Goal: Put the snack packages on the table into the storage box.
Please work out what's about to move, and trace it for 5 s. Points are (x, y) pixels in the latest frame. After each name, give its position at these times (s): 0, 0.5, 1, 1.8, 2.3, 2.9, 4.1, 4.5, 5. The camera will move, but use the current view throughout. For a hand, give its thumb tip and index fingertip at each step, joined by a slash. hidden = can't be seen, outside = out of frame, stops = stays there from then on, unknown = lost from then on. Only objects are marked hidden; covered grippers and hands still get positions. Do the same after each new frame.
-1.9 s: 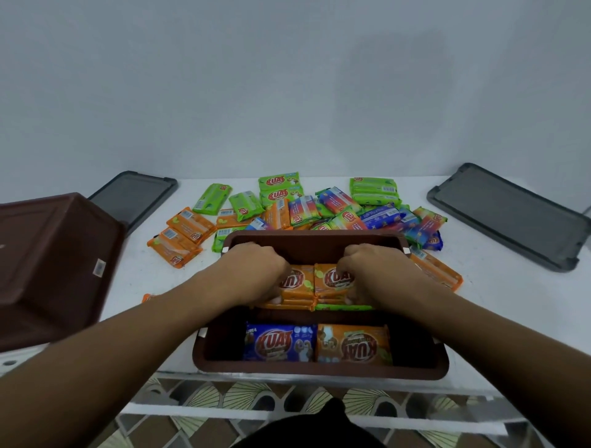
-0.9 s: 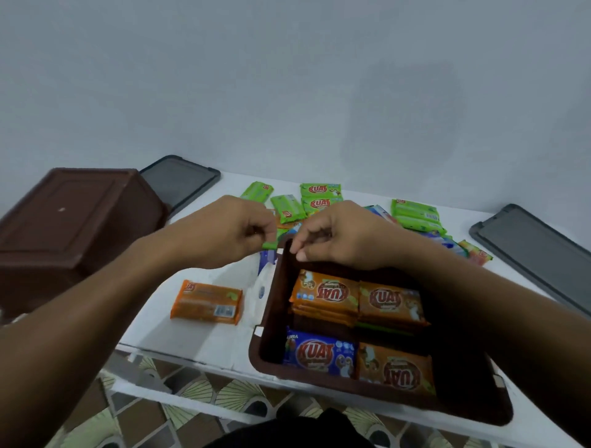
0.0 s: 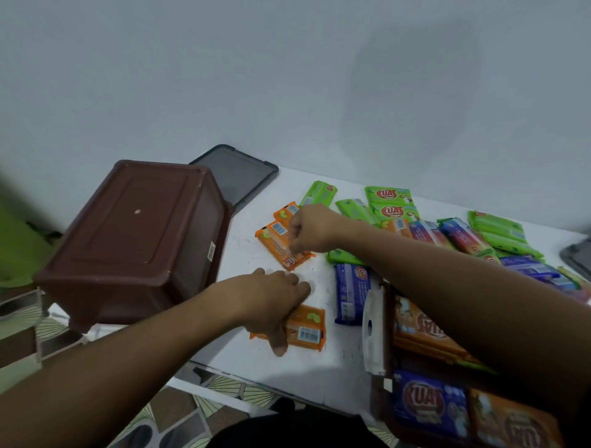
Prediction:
orange snack package: (291, 326) (290, 297) (296, 242) (417, 328) (417, 370) (411, 381) (418, 391) stops
orange snack package: (282, 244) (276, 237) (319, 206) (556, 342) (512, 402) (499, 403) (501, 414) stops
left hand: (287, 347)/(305, 298) (283, 317)/(291, 276) (298, 267)/(298, 246) (485, 359)/(462, 339) (482, 398)/(459, 385) (468, 403)/(457, 389) (494, 202)/(492, 198) (411, 170)/(408, 170) (389, 201)/(392, 190)
right hand: (291, 249)/(296, 245) (282, 247)/(283, 232) (326, 218)/(320, 200) (573, 395)/(537, 350) (527, 441)/(506, 397) (505, 436)/(492, 402) (513, 224)/(507, 224) (452, 190)/(446, 188) (403, 220)/(398, 201)

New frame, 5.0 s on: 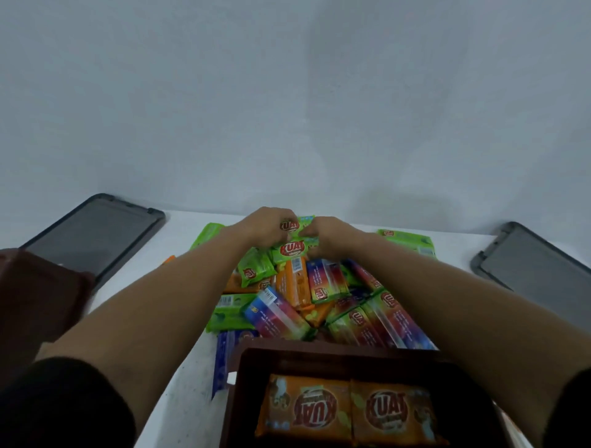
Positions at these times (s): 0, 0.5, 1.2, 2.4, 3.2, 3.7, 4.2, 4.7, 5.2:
green snack package: (294, 225) (286, 227) (275, 221) (322, 419) (321, 424) (318, 430) stops
green snack package: (295, 248) (289, 256) (330, 236) (403, 432) (402, 424) (411, 432) stops
rainbow snack package: (326, 280) (326, 280) (326, 280) (326, 280) (326, 280) (326, 280) (326, 280) (328, 293) (329, 285)
rainbow snack package: (364, 274) (364, 274) (364, 274) (364, 274) (364, 274) (364, 274) (364, 274) (365, 266) (374, 259)
left hand: (288, 235)/(293, 221) (287, 245)/(276, 219) (282, 248)/(274, 203) outside/(328, 374) (311, 434)/(297, 437) (328, 375)/(333, 376) (317, 254)/(322, 251) (318, 286)/(360, 292) (322, 285)/(336, 280)
right hand: (303, 257)/(300, 233) (303, 267)/(300, 239) (322, 259)/(327, 221) outside/(379, 384) (398, 439)/(383, 396) (404, 365)/(398, 355) (385, 267)/(382, 266) (360, 281)/(373, 262) (371, 272)/(384, 266)

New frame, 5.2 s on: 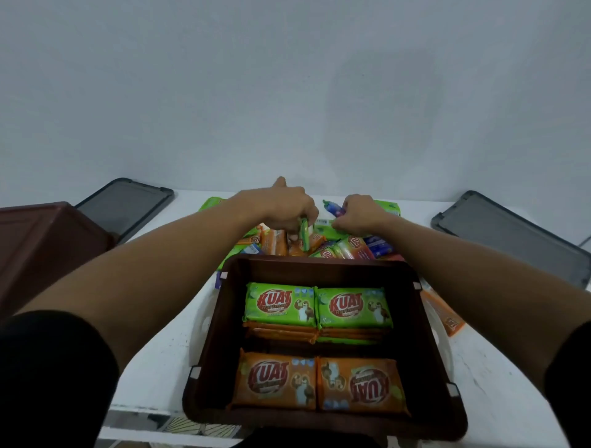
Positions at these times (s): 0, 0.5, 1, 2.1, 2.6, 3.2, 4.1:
rainbow snack package: (304, 234) (283, 206) (273, 216) (273, 355) (273, 371) stops
rainbow snack package: (340, 212) (350, 202) (358, 229) (361, 360) (360, 377) stops
left hand: (296, 230)/(308, 226) (298, 194)/(292, 190) (287, 217)/(301, 201) (297, 378)/(297, 344) (285, 388)/(300, 369) (283, 398)/(307, 376) (346, 195)/(350, 194)
right hand: (337, 221)/(348, 218) (350, 208)/(349, 207) (362, 232)/(351, 227) (363, 362)/(348, 354) (351, 383)/(338, 365) (347, 399)/(336, 378) (388, 192)/(383, 189)

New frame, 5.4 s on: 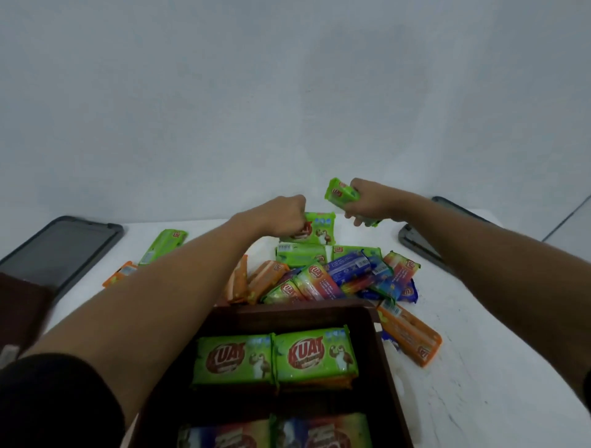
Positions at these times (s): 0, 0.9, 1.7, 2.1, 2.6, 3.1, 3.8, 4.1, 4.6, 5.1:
green snack package: (309, 228) (246, 304) (243, 368) (245, 359) (240, 363) (234, 361) stops
green snack package: (351, 200) (322, 299) (311, 358) (313, 355) (310, 351) (320, 351) stops
orange snack package: (236, 280) (236, 280) (236, 280) (236, 280) (236, 280) (236, 280) (236, 280) (233, 286) (220, 286) (195, 279)
orange snack package: (266, 279) (266, 279) (266, 279) (266, 279) (266, 279) (266, 279) (266, 279) (260, 282) (249, 279) (272, 253)
left hand: (298, 217)/(297, 217) (261, 328)/(263, 277) (254, 386)/(264, 321) (254, 389)/(254, 324) (249, 374)/(261, 346) (235, 314)/(242, 308) (219, 243)/(230, 243) (225, 285)/(252, 277) (220, 275)/(224, 273) (216, 283)/(221, 269)
right hand: (345, 209)/(348, 201) (319, 340)/(312, 282) (305, 387)/(290, 326) (301, 396)/(290, 329) (304, 366)/(293, 336) (298, 313)/(290, 295) (273, 244)/(268, 237) (272, 283)/(253, 270) (258, 278)/(256, 275) (277, 249)/(269, 247)

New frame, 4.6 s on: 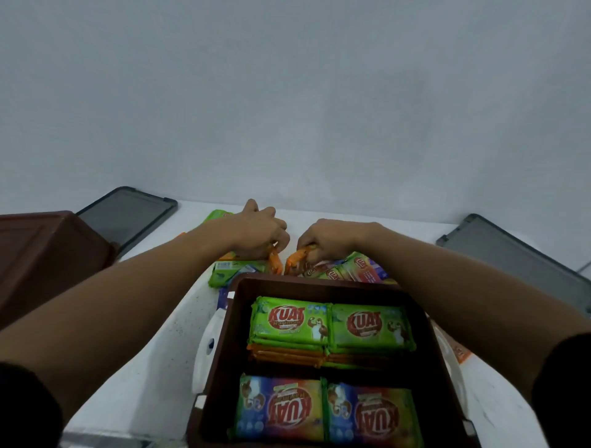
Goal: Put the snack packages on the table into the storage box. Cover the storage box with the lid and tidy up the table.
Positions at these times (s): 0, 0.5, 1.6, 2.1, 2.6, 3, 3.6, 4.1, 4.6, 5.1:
orange snack package: (274, 261) (277, 242) (272, 374) (275, 406) (272, 400) (272, 403) (274, 409) stops
orange snack package: (301, 259) (337, 233) (392, 364) (372, 408) (369, 413) (370, 415) stops
left hand: (274, 252)/(276, 251) (288, 249)/(294, 239) (303, 411)/(305, 368) (315, 426)/(317, 384) (302, 412)/(311, 396) (302, 420)/(305, 401) (308, 247)/(305, 251) (458, 197)/(450, 206) (506, 215)/(507, 219) (469, 224)/(474, 224)
right hand: (309, 259)/(305, 257) (340, 230)/(331, 229) (386, 395)/(359, 347) (363, 435)/(339, 384) (341, 422)/(329, 399) (350, 430)/(342, 411) (381, 346)/(362, 324) (527, 221)/(518, 228) outside outside

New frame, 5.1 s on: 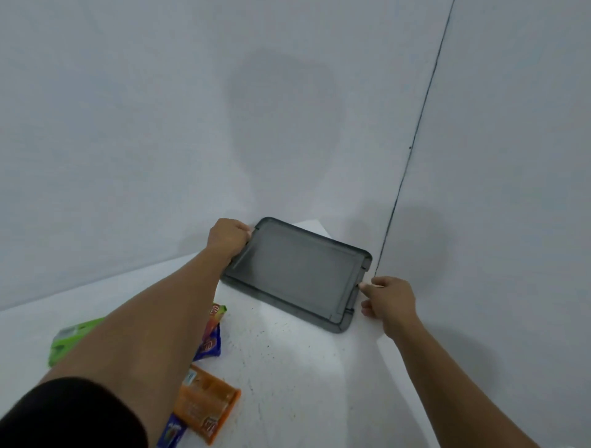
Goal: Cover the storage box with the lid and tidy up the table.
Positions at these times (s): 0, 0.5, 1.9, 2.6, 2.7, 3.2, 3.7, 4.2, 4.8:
gray plastic lid: (295, 273) (286, 271) outside outside outside outside outside outside outside
left hand: (247, 236)/(251, 235) (228, 240)/(233, 242) outside outside outside outside outside outside outside
right hand: (361, 284)/(372, 281) (355, 283)/(354, 285) outside outside outside outside outside outside outside

